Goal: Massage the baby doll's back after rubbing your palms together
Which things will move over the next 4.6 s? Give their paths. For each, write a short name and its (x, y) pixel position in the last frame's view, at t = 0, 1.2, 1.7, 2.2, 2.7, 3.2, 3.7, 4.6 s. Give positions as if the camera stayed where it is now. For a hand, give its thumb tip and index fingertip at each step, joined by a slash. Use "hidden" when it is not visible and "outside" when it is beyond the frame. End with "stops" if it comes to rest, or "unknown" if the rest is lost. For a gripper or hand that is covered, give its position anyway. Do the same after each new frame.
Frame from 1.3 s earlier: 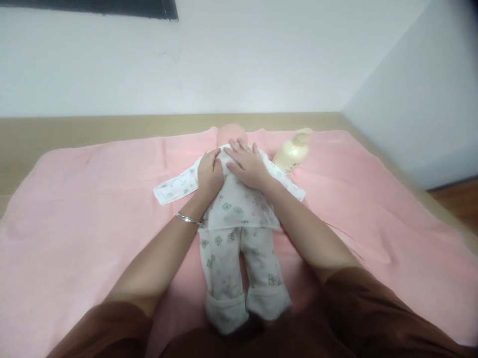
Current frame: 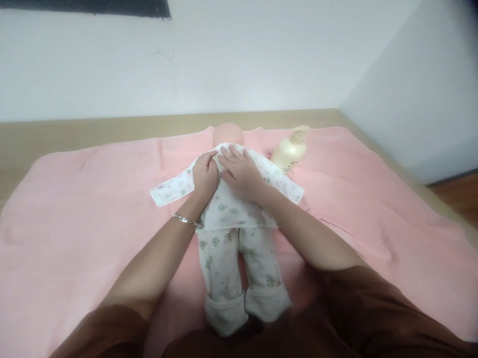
left hand: (211, 162)/(219, 154) (227, 164)/(219, 152) (234, 178)/(231, 160) (221, 161)/(222, 160) (222, 163)/(219, 155) (227, 169)/(233, 170) (224, 162)/(224, 163) (220, 161)/(220, 152)
right hand: (224, 171)/(218, 157) (237, 172)/(237, 157) (236, 158)/(239, 154) (235, 169)/(233, 165) (232, 163)/(238, 153) (236, 158)/(238, 159) (236, 169)/(233, 168) (231, 167)/(231, 155)

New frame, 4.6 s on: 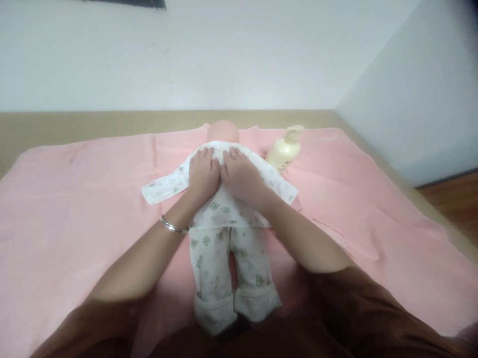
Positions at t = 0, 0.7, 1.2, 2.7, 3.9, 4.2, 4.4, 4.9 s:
left hand: (214, 159)/(214, 150) (218, 165)/(218, 162) (212, 160)/(215, 164) (215, 162)/(217, 151) stops
right hand: (224, 166)/(225, 153) (226, 162)/(231, 149) (225, 171)/(223, 158) (226, 160)/(222, 151) (223, 166)/(214, 158) (229, 161)/(220, 149) (226, 164)/(217, 156) (284, 119)/(273, 97)

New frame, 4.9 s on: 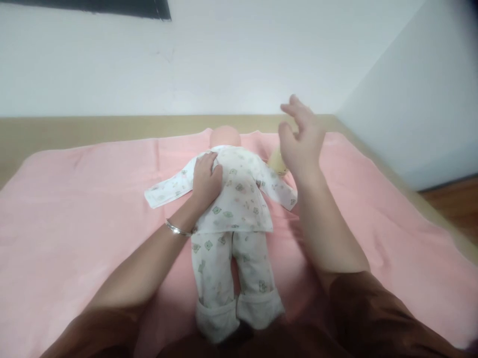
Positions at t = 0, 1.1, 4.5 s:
left hand: (218, 167)/(221, 155) (265, 116)/(285, 117) (200, 142)/(227, 117)
right hand: (286, 124)/(276, 104) (281, 117)/(272, 134) unknown

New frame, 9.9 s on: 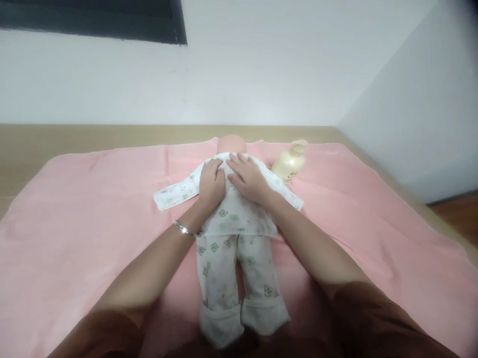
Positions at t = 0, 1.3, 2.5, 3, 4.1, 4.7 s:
right hand: (230, 176)/(225, 162) (232, 175)/(235, 161) (233, 173)/(235, 159) (233, 173)/(234, 159) (232, 176)/(237, 162) (235, 172)/(240, 160)

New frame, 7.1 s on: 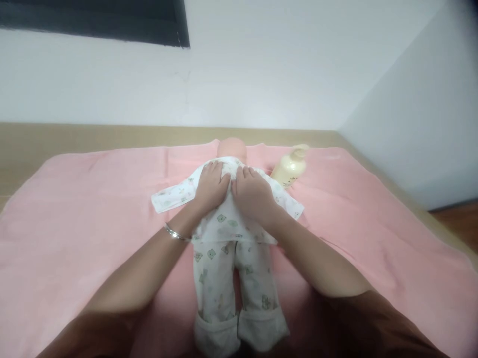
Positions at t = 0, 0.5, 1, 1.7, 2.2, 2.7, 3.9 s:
left hand: (225, 173)/(223, 163) (225, 174)/(223, 164) (225, 174)/(224, 164) (224, 176)/(222, 169) (221, 176)/(221, 168) (221, 176)/(220, 166) (254, 138)/(269, 143)
right hand: (233, 180)/(239, 169) (235, 175)/(240, 162) (234, 175)/(238, 164) (233, 179)/(240, 172) (241, 174)/(240, 150) (234, 178)/(230, 163) (303, 127)/(305, 101)

